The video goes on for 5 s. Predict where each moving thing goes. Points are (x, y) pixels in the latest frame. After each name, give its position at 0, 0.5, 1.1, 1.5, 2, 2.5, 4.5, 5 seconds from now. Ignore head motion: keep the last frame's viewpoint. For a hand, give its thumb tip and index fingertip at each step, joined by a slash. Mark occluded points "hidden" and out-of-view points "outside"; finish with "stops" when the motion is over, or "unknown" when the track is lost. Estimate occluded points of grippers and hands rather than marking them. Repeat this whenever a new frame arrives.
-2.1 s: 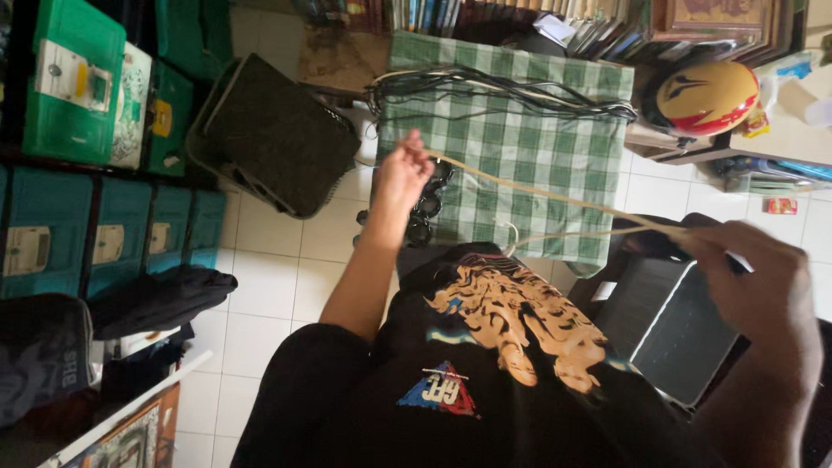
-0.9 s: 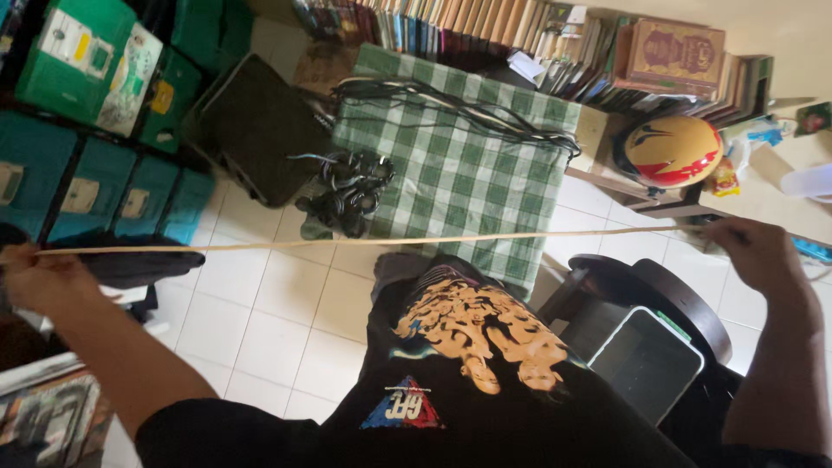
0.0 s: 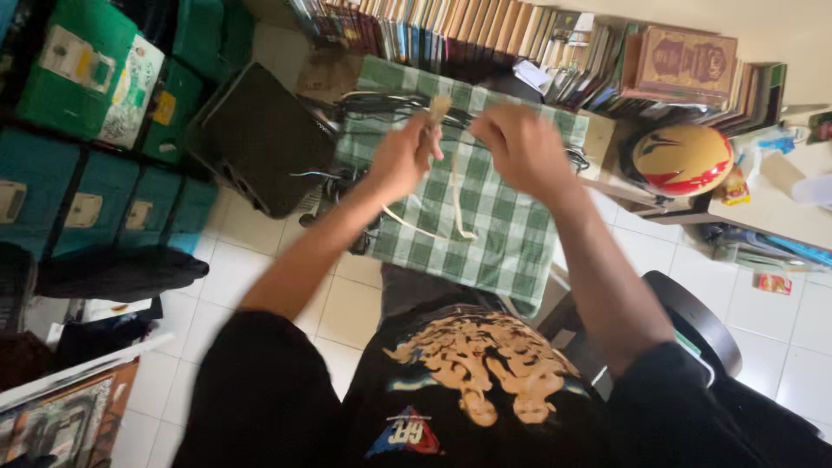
cream power cord with plug: (455, 202) (410, 233) (421, 209) (403, 202) (345, 217) (314, 251) (350, 237) (349, 281)
left hand: (433, 137)/(434, 133) (369, 182)/(382, 183) (379, 167)/(430, 171) (273, 149)/(306, 159) (110, 214)/(137, 223) outside unknown
right hand: (481, 130)/(486, 131) (530, 168)/(531, 165) (443, 232)/(436, 254) (476, 230)/(469, 237) (569, 213)/(564, 210) (617, 211)/(611, 216) (626, 232)/(620, 232) (648, 269)/(643, 262)

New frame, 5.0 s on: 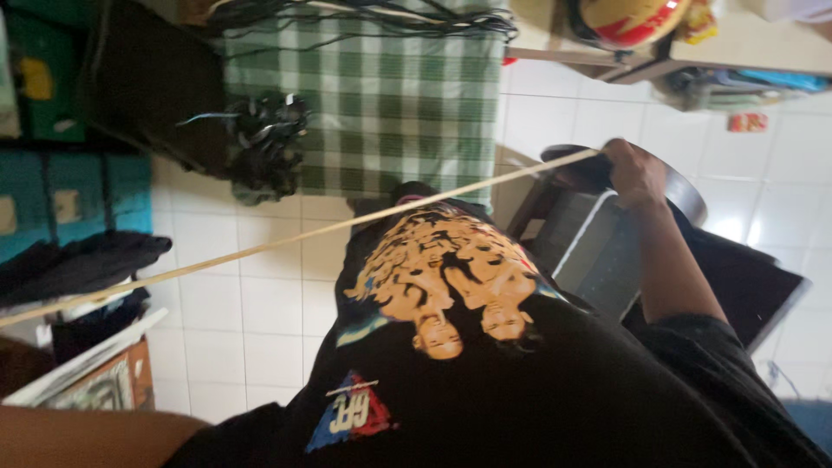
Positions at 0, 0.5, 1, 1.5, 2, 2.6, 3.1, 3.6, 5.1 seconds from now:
cream power cord with plug: (306, 235) (268, 223) (262, 151) (276, 137) (281, 139) (256, 160) (305, 157) (286, 138) (223, 140)
right hand: (614, 152)/(607, 146) (606, 150)/(608, 151) (485, 106)/(481, 94) (334, 170)/(343, 192) (339, 169)/(343, 189) (314, 192)/(313, 214) (335, 180)/(335, 177) (285, 86)/(301, 87) (276, 175)/(283, 190)

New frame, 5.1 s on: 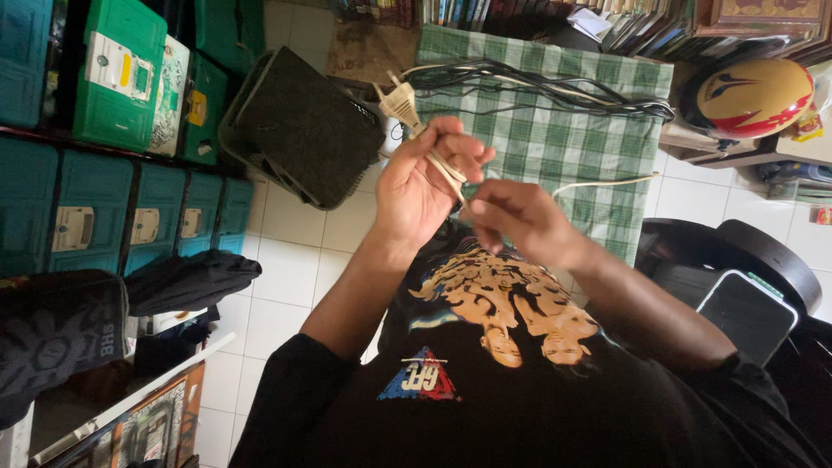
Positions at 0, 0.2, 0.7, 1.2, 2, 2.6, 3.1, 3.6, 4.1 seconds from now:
cream power cord with plug: (449, 175) (457, 181) (450, 178) (435, 185) (452, 183) (414, 171) (458, 167) (555, 197) (595, 185)
left hand: (426, 133)/(459, 131) (436, 134)/(460, 139) (386, 125)/(397, 137) (355, 114)/(361, 129) (350, 121)/(358, 130) (261, 120)/(266, 129) (340, 117)/(356, 124) (552, 152)/(575, 170) (643, 229)/(635, 257)
right hand: (476, 208)/(473, 222) (474, 221)/(474, 241) (502, 188)/(488, 191) (499, 211)/(493, 228) (529, 210)/(518, 219) (585, 194)/(580, 195) (656, 178)/(654, 172) (576, 190)/(550, 223) (586, 131)/(574, 154)

